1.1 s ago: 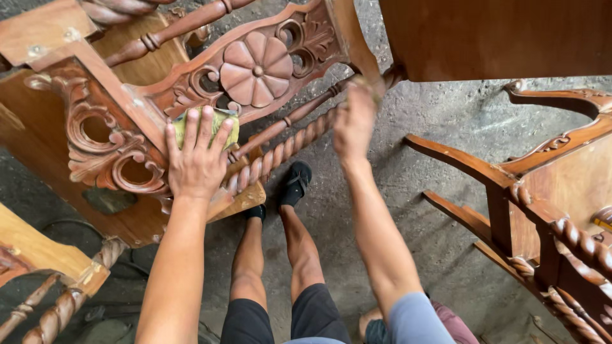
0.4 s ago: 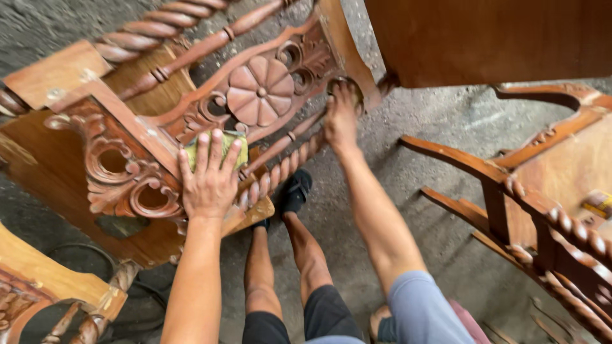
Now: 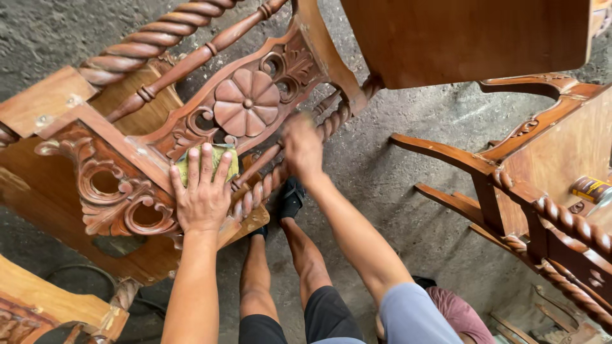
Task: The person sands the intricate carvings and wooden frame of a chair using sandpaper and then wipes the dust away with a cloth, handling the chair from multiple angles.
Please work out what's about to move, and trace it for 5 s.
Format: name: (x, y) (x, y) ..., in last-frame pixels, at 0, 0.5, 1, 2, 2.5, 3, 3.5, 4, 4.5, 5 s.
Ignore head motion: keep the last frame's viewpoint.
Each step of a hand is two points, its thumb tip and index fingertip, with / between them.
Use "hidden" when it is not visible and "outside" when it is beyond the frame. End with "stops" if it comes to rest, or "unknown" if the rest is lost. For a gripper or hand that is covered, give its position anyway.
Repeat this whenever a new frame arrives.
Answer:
yellow-green sandpaper piece: (208, 164) (203, 171) (212, 155) (212, 145) (209, 148) (204, 141) (204, 145) (200, 138) (194, 132) (197, 131)
folded yellow and gray sandpaper piece: (299, 122) (298, 156) (270, 152) (279, 154) (308, 109) (283, 110) (296, 111) (235, 171) (227, 178) (245, 153)
left hand: (228, 180)/(229, 153) (222, 189)/(224, 162) (213, 176)/(223, 150) (219, 173)/(230, 143) (219, 171)/(228, 139) (215, 166)/(225, 136) (215, 170)/(224, 139) (209, 161)/(218, 133) (206, 156)/(213, 129) (207, 156)/(215, 130)
right hand: (289, 133)/(290, 126) (307, 165)/(295, 158) (252, 158)/(269, 146) (277, 157)/(286, 148) (299, 111)/(310, 104) (283, 117)/(292, 103) (285, 125)/(295, 106) (247, 164)/(254, 139) (239, 180)/(232, 165) (228, 169)/(241, 149)

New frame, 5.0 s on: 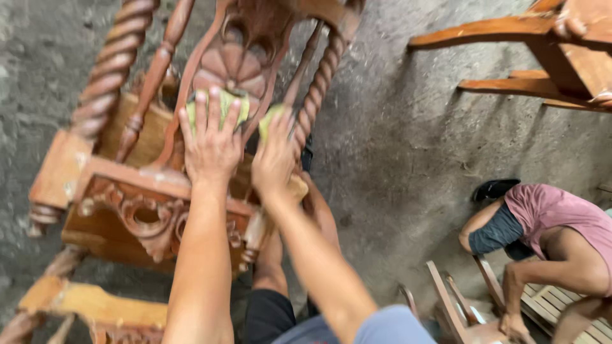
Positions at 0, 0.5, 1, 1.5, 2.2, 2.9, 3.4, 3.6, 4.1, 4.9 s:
yellow-green sandpaper piece: (218, 108) (223, 100) (194, 115) (208, 117) (201, 97) (201, 98) (129, 124) (126, 119) (143, 114) (187, 209)
folded yellow and gray sandpaper piece: (274, 121) (257, 172) (265, 141) (276, 140) (267, 134) (266, 170) (198, 132) (176, 115) (121, 70) (327, 121)
left hand: (237, 133)/(236, 102) (241, 124)/(240, 94) (216, 134)/(205, 103) (230, 130)/(218, 102) (222, 113)/(213, 86) (220, 114)/(212, 84) (135, 134)/(125, 123) (137, 133)/(128, 126) (155, 128)/(144, 124) (180, 206)/(155, 193)
right hand: (261, 143)/(269, 118) (263, 175)/(259, 154) (265, 165)/(258, 148) (289, 167)/(276, 150) (286, 144)/(265, 132) (272, 188)/(255, 169) (214, 145)/(197, 125) (193, 136)/(169, 118) (150, 96)/(120, 75) (335, 112)/(331, 119)

